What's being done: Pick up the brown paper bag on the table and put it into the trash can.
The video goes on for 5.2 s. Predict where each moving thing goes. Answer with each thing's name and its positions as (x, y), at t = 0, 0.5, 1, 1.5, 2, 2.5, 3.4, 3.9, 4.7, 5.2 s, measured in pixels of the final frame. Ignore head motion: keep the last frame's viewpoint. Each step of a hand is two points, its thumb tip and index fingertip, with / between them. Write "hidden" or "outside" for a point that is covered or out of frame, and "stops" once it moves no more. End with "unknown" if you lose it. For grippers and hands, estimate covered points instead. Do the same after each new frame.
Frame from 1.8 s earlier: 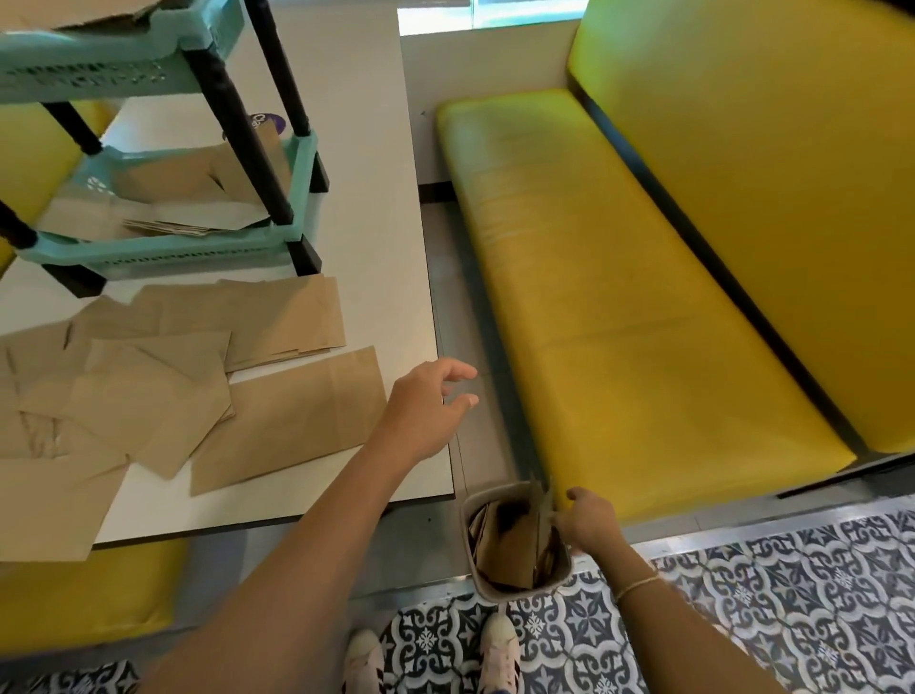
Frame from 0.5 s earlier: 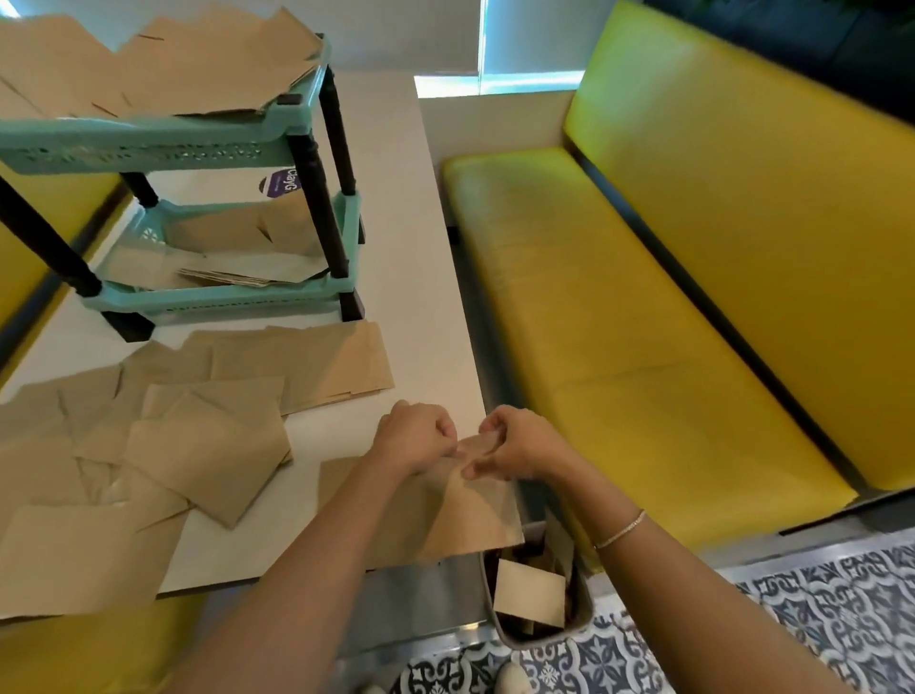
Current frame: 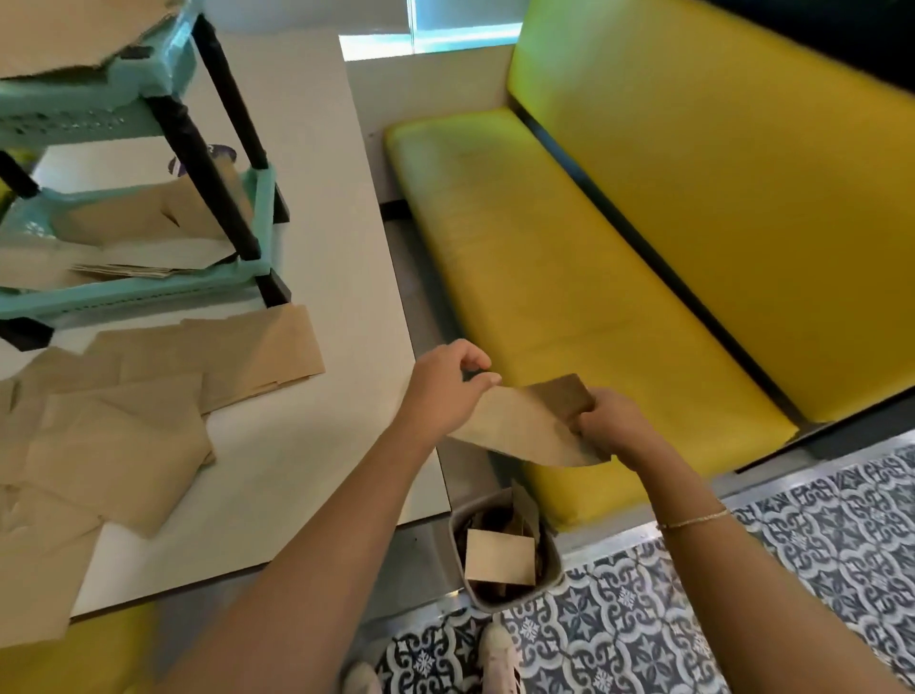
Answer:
brown paper bag: (529, 424) (529, 530) (508, 547) (508, 547) (508, 547) (508, 547) (508, 547) (508, 547) hidden hidden
brown paper bag: (250, 353) (250, 353) (250, 353) (250, 353) (255, 348) (299, 375) (435, 383) (510, 348) (538, 535) (538, 535)
brown paper bag: hidden hidden hidden hidden hidden (236, 340) (300, 352) (365, 295) (493, 386) (514, 451)
left hand: (498, 369)/(488, 360) (498, 377)/(491, 371) (492, 363)/(487, 356) (364, 338)/(360, 332) (225, 373)/(226, 368) (209, 366)/(201, 344) (315, 318)/(300, 306) (340, 239)/(323, 238) (475, 341)/(465, 335) (518, 395)/(511, 389)
right hand: (578, 418)/(569, 417) (537, 518)/(549, 509) (540, 510)/(545, 504) (394, 341)/(394, 332) (268, 371)/(312, 340) (376, 359)/(371, 367) (522, 342)/(515, 329) (602, 342)/(578, 331) (539, 464)/(547, 453) (573, 419)/(566, 407)

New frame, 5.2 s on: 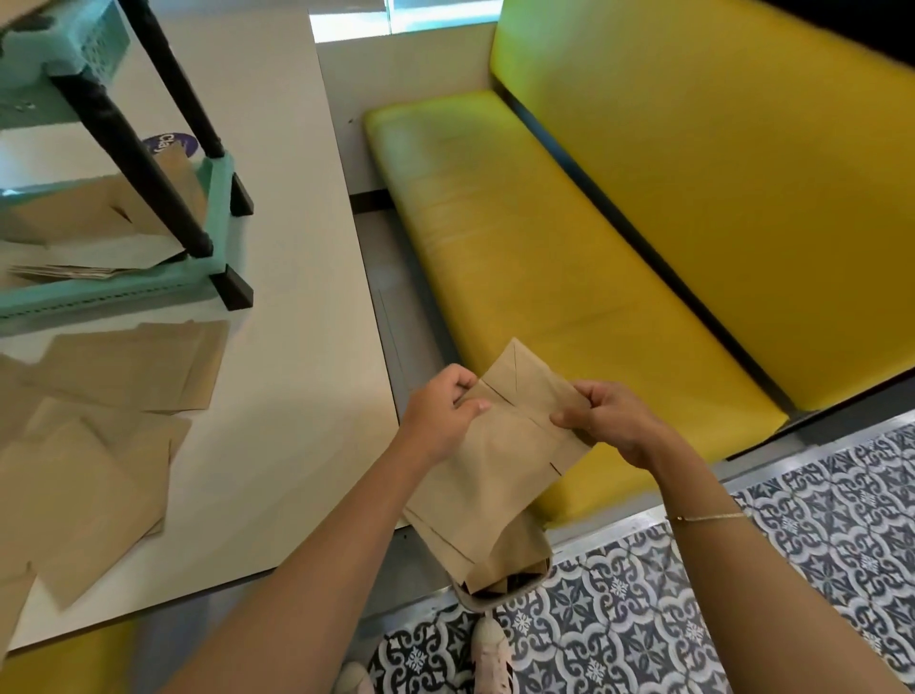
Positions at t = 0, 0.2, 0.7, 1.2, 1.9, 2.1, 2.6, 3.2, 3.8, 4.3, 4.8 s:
brown paper bag: (495, 451) (521, 466) (496, 532) (490, 533) (490, 533) (490, 533) (490, 533) (490, 533) (490, 533) (490, 533) hidden
brown paper bag: (126, 366) (126, 366) (126, 366) (126, 366) (126, 366) (126, 366) (104, 366) (101, 343) (260, 387) (515, 454) (467, 538)
brown paper bag: (79, 504) (79, 504) (79, 504) (79, 504) (79, 504) (123, 507) (116, 504) (87, 498) (109, 488) (334, 332) (445, 380)
left hand: (491, 396)/(484, 390) (480, 399)/(471, 382) (466, 391)/(462, 376) (438, 367)/(434, 355) (100, 442)/(102, 408) (101, 476)/(60, 419) (67, 459)/(65, 421) (99, 384)/(84, 363) (128, 494)/(134, 453) (304, 310)/(298, 297) (418, 365)/(413, 356)
right hand: (551, 419)/(543, 407) (586, 431)/(574, 431) (513, 511)/(530, 494) (492, 423)/(492, 416) (211, 384)/(246, 357) (157, 371)/(201, 343) (163, 363)/(176, 344) (180, 332)/(195, 319) (339, 352)/(348, 337) (560, 437)/(564, 414) (527, 485)/(522, 466)

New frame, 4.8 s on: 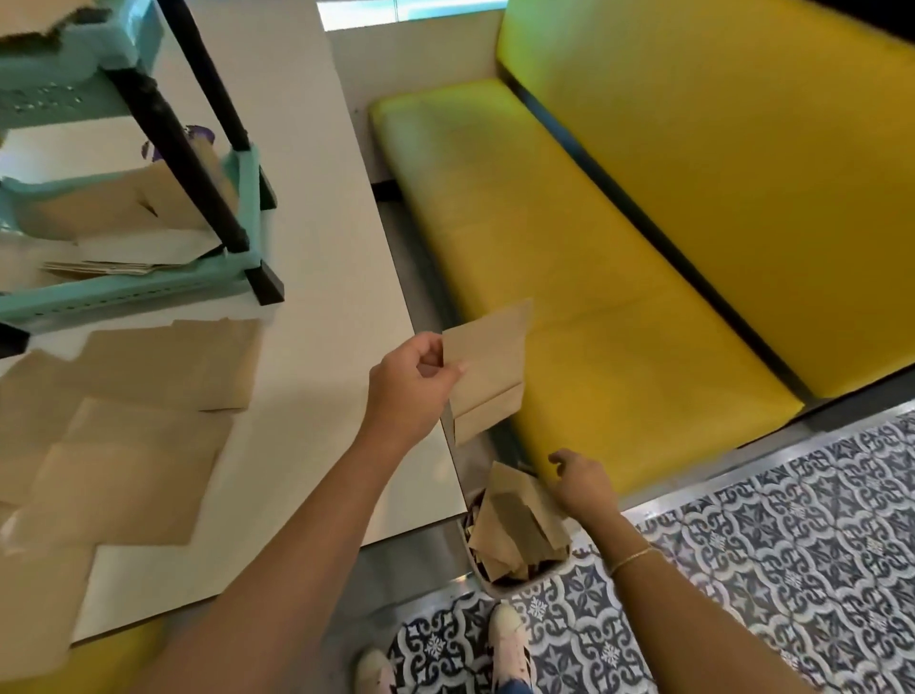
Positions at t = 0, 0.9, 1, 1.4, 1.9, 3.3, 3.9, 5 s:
brown paper bag: (486, 372) (542, 502) (535, 507) (496, 542) (496, 542) (496, 542) (496, 542) hidden
brown paper bag: (172, 365) (172, 365) (172, 365) (172, 365) (172, 365) (307, 345) (491, 357) (507, 536)
left hand: (464, 358)/(458, 348) (503, 393)/(499, 369) (491, 392)/(485, 369) (441, 388)/(437, 368) (132, 490)/(151, 439) (123, 394)/(97, 402) (310, 358)/(305, 351) (298, 371)/(294, 363)
right hand: (559, 474)/(551, 456) (569, 490)/(561, 481) (561, 493)/(558, 481) (508, 407)/(503, 397) (250, 408)/(253, 393) (274, 336)/(271, 329) (502, 348)/(508, 341) (444, 337)/(439, 338)

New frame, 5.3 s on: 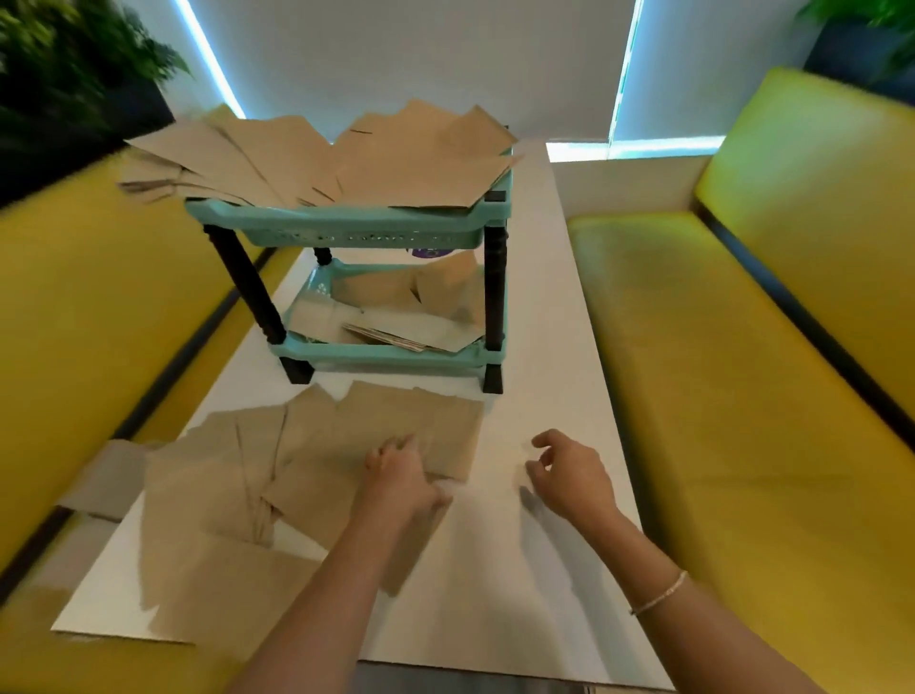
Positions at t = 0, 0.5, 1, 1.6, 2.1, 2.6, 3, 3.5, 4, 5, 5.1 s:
brown paper bag: (357, 512) (384, 529) (460, 464) (737, 480) (731, 535) (711, 675) outside stops
brown paper bag: (415, 425) (413, 421) (529, 408) (784, 668) outside outside hidden hidden hidden hidden hidden
brown paper bag: (229, 598) (229, 598) (229, 598) (229, 598) (229, 598) (229, 598) (229, 598) (229, 598) (287, 596) (406, 536) (409, 540)
brown paper bag: hidden hidden hidden (410, 441) (410, 441) (410, 441) (410, 441) (410, 441) (399, 442) (493, 475) (493, 471)
left hand: (451, 488)/(419, 436) (413, 520)/(431, 471) (484, 446)/(477, 432) (700, 461)/(702, 442) (711, 511)/(716, 499) (741, 567)/(732, 537) (700, 542)/(698, 519) (523, 512)/(526, 482) (296, 588)/(315, 535) (438, 516)/(432, 490) (439, 518)/(433, 491)
right hand: (528, 454)/(533, 435) (451, 438)/(482, 420) (581, 418)/(577, 417) (815, 684)/(791, 650) (774, 600)/(779, 566) (789, 654)/(763, 643) (717, 645)/(703, 623) (600, 444)/(588, 436) (419, 451)/(465, 426) (506, 469)/(526, 464) (474, 465)/(502, 454)

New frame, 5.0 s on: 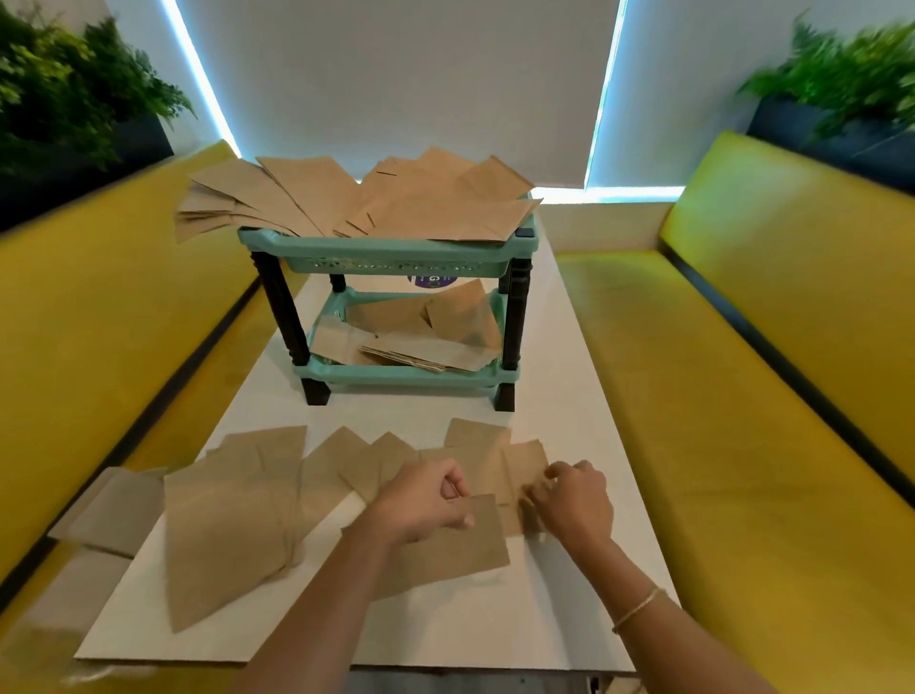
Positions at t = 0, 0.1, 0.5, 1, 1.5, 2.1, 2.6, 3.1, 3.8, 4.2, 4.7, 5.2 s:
brown paper bag: (436, 547) (440, 549) (408, 543) (567, 457) (731, 537) (725, 614) outside outside stops
brown paper bag: (518, 484) (518, 480) (477, 482) (714, 460) (737, 683) outside hidden hidden hidden hidden hidden hidden
brown paper bag: hidden hidden hidden hidden (525, 496) (525, 496) (525, 496) (525, 496) (512, 450) (509, 394) (577, 360) (764, 456)
brown paper bag: hidden hidden hidden hidden hidden hidden hidden hidden (510, 499) (504, 475) (612, 432) (820, 575)
left hand: (475, 521)/(469, 496) (476, 523)/(470, 497) (431, 508)/(427, 486) (573, 426)/(562, 415) (748, 515)/(732, 503) (771, 574)/(769, 565) (719, 538)/(710, 513) (525, 476)/(514, 439) (513, 424)/(507, 410) (502, 374)/(499, 366) (544, 333)/(536, 322) (702, 415)/(695, 409)
right hand: (528, 479)/(544, 474) (498, 476)/(521, 466) (473, 491)/(482, 492) (779, 489)/(752, 474) (783, 693)/(757, 671) (786, 590)/(771, 587) (729, 655)/(714, 635) (630, 479)/(620, 471) (551, 478)/(564, 472) (519, 478)/(564, 462) (666, 427)/(658, 450) (868, 604)/(851, 590)

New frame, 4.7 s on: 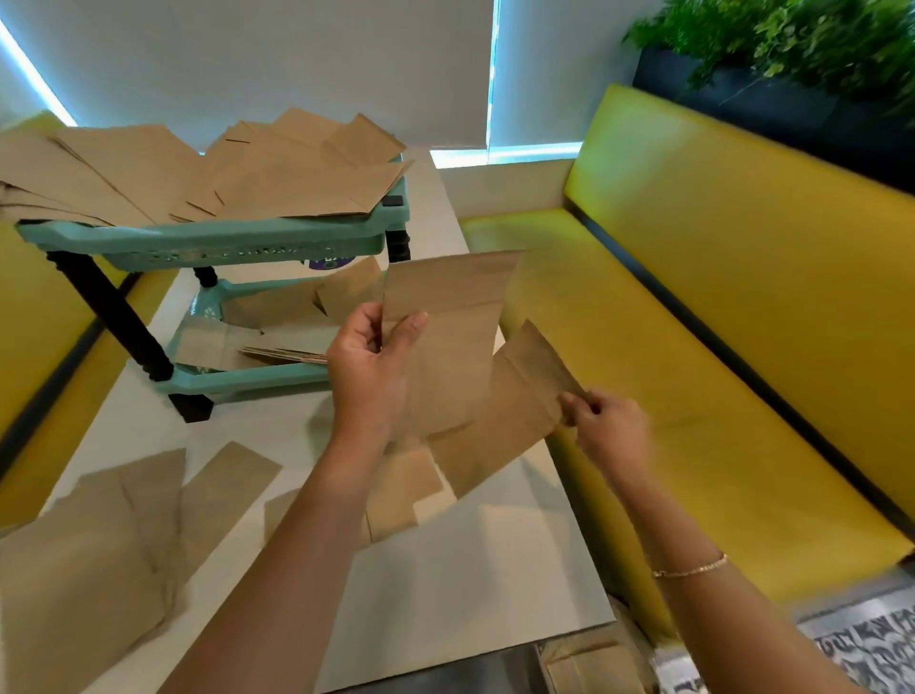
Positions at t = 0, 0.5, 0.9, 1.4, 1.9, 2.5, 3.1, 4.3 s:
brown paper bag: (446, 343) (645, 413) (645, 451) (684, 492) (662, 607) (625, 653) stops
brown paper bag: (508, 408) (708, 506) (668, 601) (655, 640) (655, 640) hidden hidden hidden
brown paper bag: (375, 498) (375, 498) (375, 498) (375, 498) (375, 498) (375, 498) (375, 498) (609, 449)
brown paper bag: hidden (388, 444) (388, 444) (388, 444) (388, 444) (388, 444) (388, 444) (678, 600)
left hand: (421, 314)/(408, 302) (593, 376)/(585, 371) (599, 429)/(586, 425) (644, 465)/(638, 457) (645, 499)/(634, 476) (567, 467)/(558, 450) (360, 535)/(314, 467) (592, 448)/(578, 436)
right hand: (564, 391)/(559, 416) (749, 520)/(736, 509) (698, 600)/(677, 581) (685, 494)/(709, 445) (686, 584)/(666, 581) (627, 513)/(614, 505) (411, 465)/(445, 443) (698, 571)/(684, 558)

